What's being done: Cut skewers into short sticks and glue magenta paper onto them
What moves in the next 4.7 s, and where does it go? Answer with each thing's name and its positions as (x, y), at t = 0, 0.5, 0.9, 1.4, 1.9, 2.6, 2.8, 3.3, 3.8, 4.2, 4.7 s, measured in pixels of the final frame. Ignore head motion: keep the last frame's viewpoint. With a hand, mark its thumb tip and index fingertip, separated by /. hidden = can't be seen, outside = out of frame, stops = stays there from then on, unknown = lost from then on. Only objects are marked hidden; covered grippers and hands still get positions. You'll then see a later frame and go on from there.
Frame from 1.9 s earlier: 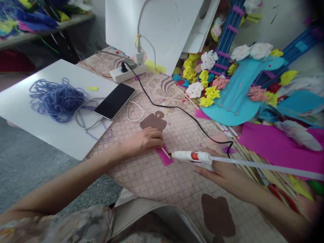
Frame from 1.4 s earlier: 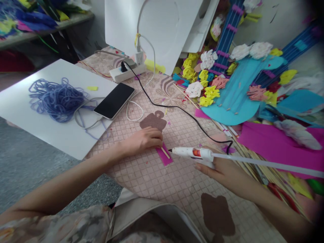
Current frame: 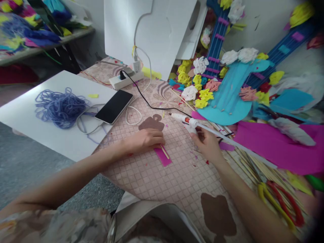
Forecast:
left hand: (163, 145)/(164, 148) (163, 144)/(164, 148) (164, 145)/(164, 148) (160, 151)/(164, 148) (160, 143)/(163, 142) (157, 145)/(160, 145) (157, 148)/(160, 147) (157, 150)/(159, 151) (159, 155)/(160, 155) (158, 155)/(162, 152) (163, 149)/(163, 151)
right hand: (190, 134)/(192, 127) (192, 135)/(192, 128) (193, 133)/(192, 126) (193, 133)/(192, 125) (192, 133)/(192, 125) (187, 133)/(187, 124) (188, 133)/(188, 124) (193, 138)/(195, 126) (186, 159)/(185, 157) (172, 158)/(170, 158) (172, 157)/(170, 158)

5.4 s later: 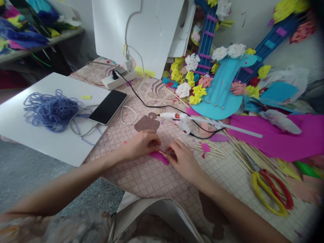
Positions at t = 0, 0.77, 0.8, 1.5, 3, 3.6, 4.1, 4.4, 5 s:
left hand: (158, 147)/(160, 148) (158, 149)/(158, 152) (158, 149)/(158, 152) (158, 149)/(159, 152) (158, 150)/(156, 153) (158, 150)/(156, 152) (158, 151)/(157, 153) stops

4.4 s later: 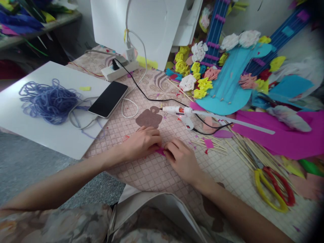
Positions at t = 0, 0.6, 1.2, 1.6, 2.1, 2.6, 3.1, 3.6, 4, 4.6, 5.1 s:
left hand: (160, 147)/(158, 148) (160, 148)/(160, 149) (158, 148)/(159, 150) (159, 149)/(159, 150) (164, 148)/(158, 149) (161, 149)/(160, 149) (162, 146)/(158, 149) (162, 148)/(159, 149) (159, 149)/(161, 150) (155, 155)/(159, 154) (159, 153)/(160, 153)
right hand: (167, 151)/(165, 153) (167, 151)/(166, 154) (167, 152)/(165, 154) (166, 152)/(165, 156) (167, 151)/(166, 154) (167, 151)/(166, 155) (166, 150)/(165, 151) (167, 150)/(166, 152) (169, 155)/(164, 154) (169, 163)/(163, 154) (169, 166)/(163, 156)

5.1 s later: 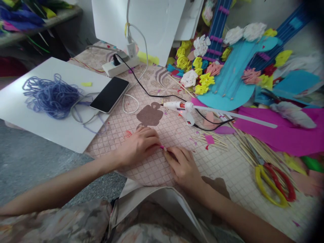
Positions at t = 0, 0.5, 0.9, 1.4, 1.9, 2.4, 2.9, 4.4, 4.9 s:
white hot glue gun: (182, 107) (182, 107) (182, 107) (182, 107) (182, 107) (182, 107) (182, 107) (196, 121) (194, 119)
small magenta paper strip: (163, 147) (167, 149) (187, 146) (226, 144) (220, 148) (217, 158) (220, 160) (159, 119) (160, 120)
left hand: (159, 147)/(161, 147) (162, 146)/(161, 148) (179, 145)/(180, 146) (222, 146)/(225, 142) (224, 156)/(218, 151) (229, 159)/(216, 160) (228, 164)/(220, 160) (162, 121)/(159, 121) (162, 121)/(160, 123)
right hand: (169, 160)/(163, 151) (179, 155)/(172, 145) (195, 149)/(191, 141) (229, 148)/(228, 144) (225, 151)/(222, 149) (225, 156)/(225, 155) (233, 151)/(225, 152) (190, 131)/(186, 127) (188, 128)/(184, 128)

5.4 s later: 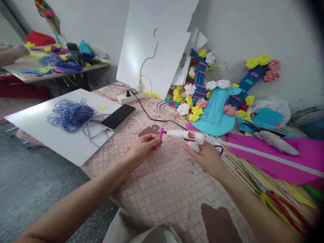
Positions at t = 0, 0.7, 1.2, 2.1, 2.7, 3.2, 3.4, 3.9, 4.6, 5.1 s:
white hot glue gun: (189, 136) (190, 138) (187, 145) (185, 149) (185, 151) (187, 149) (188, 146) (188, 139) (181, 127) (179, 129)
small magenta paper strip: (161, 137) (161, 138) (160, 137) (160, 136) (159, 136) (160, 136) (160, 137) (161, 138) (171, 149) (184, 163)
left hand: (163, 138)/(160, 141) (164, 139)/(161, 142) (162, 138)/(161, 140) (162, 137)/(159, 139) (161, 136)/(159, 138) (162, 137)/(159, 139) (162, 137)/(160, 139) (163, 140)/(160, 142) (173, 150)/(169, 152) (187, 164)/(182, 165)
right hand: (186, 146)/(182, 146) (186, 147)/(183, 149) (186, 153)/(183, 150) (185, 156)/(183, 152) (186, 159)/(186, 157) (186, 157)/(184, 154) (186, 154)/(185, 152) (185, 147)/(182, 143) (180, 135)/(181, 137) (183, 141)/(182, 135)

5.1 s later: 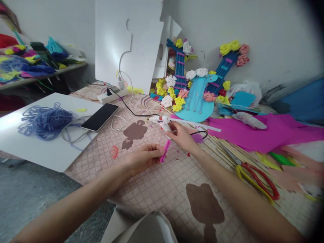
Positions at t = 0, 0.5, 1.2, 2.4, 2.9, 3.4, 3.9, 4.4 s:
small magenta paper strip: (165, 151) (167, 154) (181, 166) (192, 154) (193, 155) (187, 159) (192, 158) (191, 158)
left hand: (167, 152)/(164, 153) (169, 156)/(166, 156) (184, 166)/(179, 167) (190, 161)/(185, 161) (194, 161)/(187, 160) (185, 159)/(189, 153) (189, 160)/(190, 158) (187, 159)/(184, 158)
right hand: (167, 132)/(166, 126) (178, 135)/(174, 130) (189, 157)/(183, 158) (199, 151)/(193, 157) (195, 159)/(193, 157) (196, 159)/(190, 156) (195, 160)/(192, 156) (196, 159)/(194, 159)

